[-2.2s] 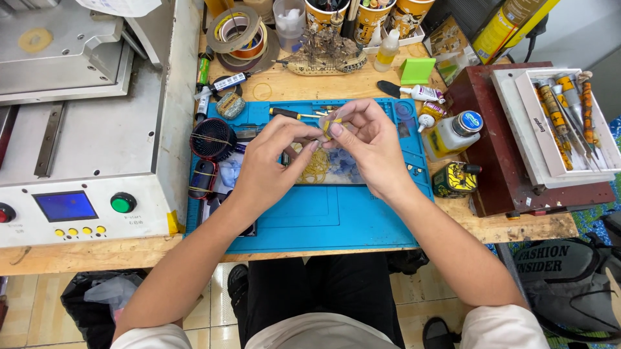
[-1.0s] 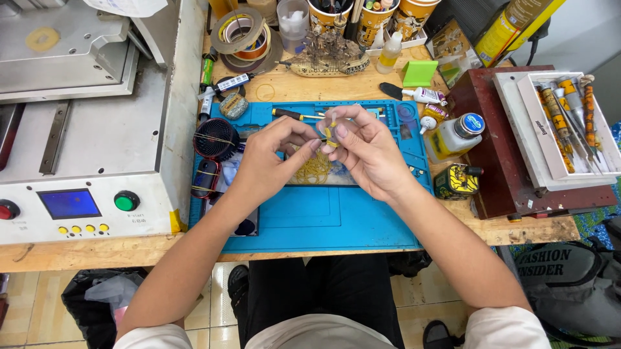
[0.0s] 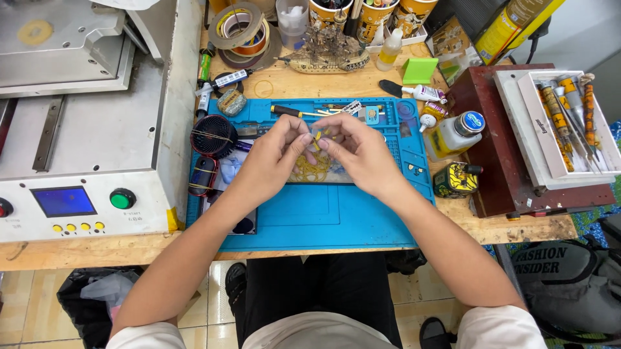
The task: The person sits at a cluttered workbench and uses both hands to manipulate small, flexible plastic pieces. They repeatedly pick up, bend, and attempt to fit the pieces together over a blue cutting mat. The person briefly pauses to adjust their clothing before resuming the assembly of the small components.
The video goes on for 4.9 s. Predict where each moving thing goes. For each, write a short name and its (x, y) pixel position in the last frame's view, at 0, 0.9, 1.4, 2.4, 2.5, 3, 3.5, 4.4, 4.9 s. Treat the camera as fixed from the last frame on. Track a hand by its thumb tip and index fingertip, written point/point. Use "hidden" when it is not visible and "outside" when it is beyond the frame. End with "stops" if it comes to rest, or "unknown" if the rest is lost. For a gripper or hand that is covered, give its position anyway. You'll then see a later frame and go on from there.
small clear plastic piece with yellow tab: (317, 138) (328, 136) (326, 133) (323, 138) (325, 135) (333, 126) (329, 127) (324, 131) (333, 124)
left hand: (309, 137)/(309, 139) (320, 143)/(311, 113) (316, 145)/(315, 136) (311, 136)/(312, 139) (318, 144)/(318, 145) (317, 139)/(325, 135) (314, 139)/(320, 127) (315, 139)/(314, 129) (312, 139)/(312, 129)
right hand: (324, 142)/(318, 124) (333, 134)/(339, 125) (332, 132)/(336, 127) (323, 144)/(326, 134) (327, 139)/(333, 130) (344, 119)/(344, 114) (343, 122)/(337, 114) (326, 135)/(319, 123) (342, 119)/(332, 109)

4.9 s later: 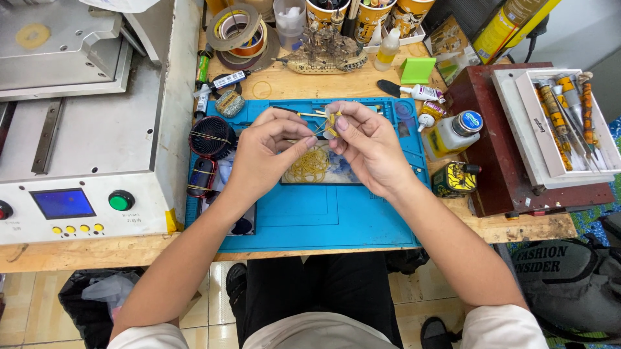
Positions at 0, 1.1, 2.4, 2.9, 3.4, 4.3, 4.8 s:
small clear plastic piece with yellow tab: (331, 124) (315, 141) (325, 139) (317, 142) (327, 122) (323, 133) (328, 129)
left hand: (309, 140)/(310, 129) (305, 134)/(306, 132) (306, 137)/(308, 134) (310, 143)/(308, 142) (317, 145)/(315, 134) (321, 154)/(321, 155) (310, 145)/(311, 148)
right hand: (339, 120)/(329, 109) (318, 145)/(311, 119) (332, 129)/(322, 122) (321, 149)/(321, 137) (335, 123)/(337, 117) (327, 140)/(323, 124) (335, 128)/(326, 119)

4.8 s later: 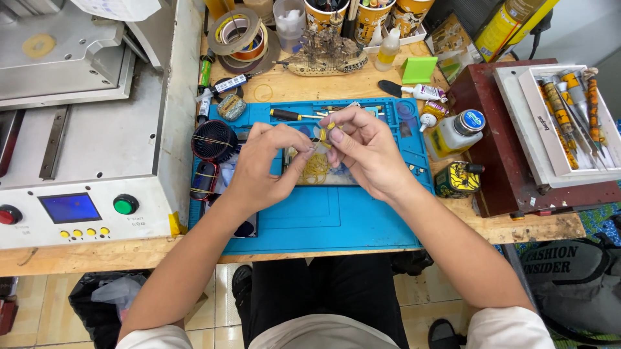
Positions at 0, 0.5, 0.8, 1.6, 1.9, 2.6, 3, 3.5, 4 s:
small clear plastic piece with yellow tab: (326, 132) (325, 134) (320, 136) (323, 133) (324, 139) (317, 147) (322, 132) (335, 117) hidden
left hand: (308, 148)/(309, 151) (310, 148)/(294, 130) (315, 151)/(313, 153) (314, 156)/(324, 152) (311, 150)/(306, 131) (306, 143)/(288, 153) (302, 133)/(284, 133) (247, 100)/(248, 104) (179, 98)/(194, 136)
right hand: (333, 130)/(325, 122) (330, 132)/(329, 122) (324, 138)/(328, 129) (328, 135)/(325, 123) (329, 142)/(323, 125) (321, 155)/(320, 135) (324, 137)/(331, 124) (333, 123)/(339, 107) (346, 105)/(343, 98)

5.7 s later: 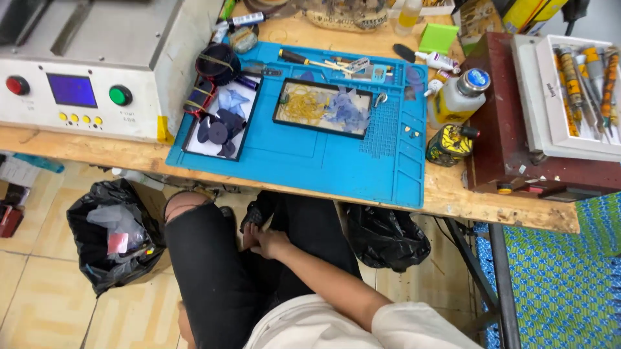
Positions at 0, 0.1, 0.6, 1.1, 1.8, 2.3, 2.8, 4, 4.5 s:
left hand: (195, 324)/(181, 327) (189, 299)/(173, 299) (194, 231)/(190, 235) (165, 215)/(161, 223) (152, 199)/(125, 218) (164, 210)/(167, 218) (277, 273)/(266, 216) (193, 193)/(194, 199) (219, 204)/(222, 211)
right hand: (246, 247)/(257, 236) (251, 243)/(257, 240) (258, 256)/(257, 242) (249, 247)/(256, 242) (245, 248)/(252, 239) (247, 232)/(242, 222) (246, 227)/(229, 215) (202, 215)/(202, 199) (226, 232)/(232, 213)

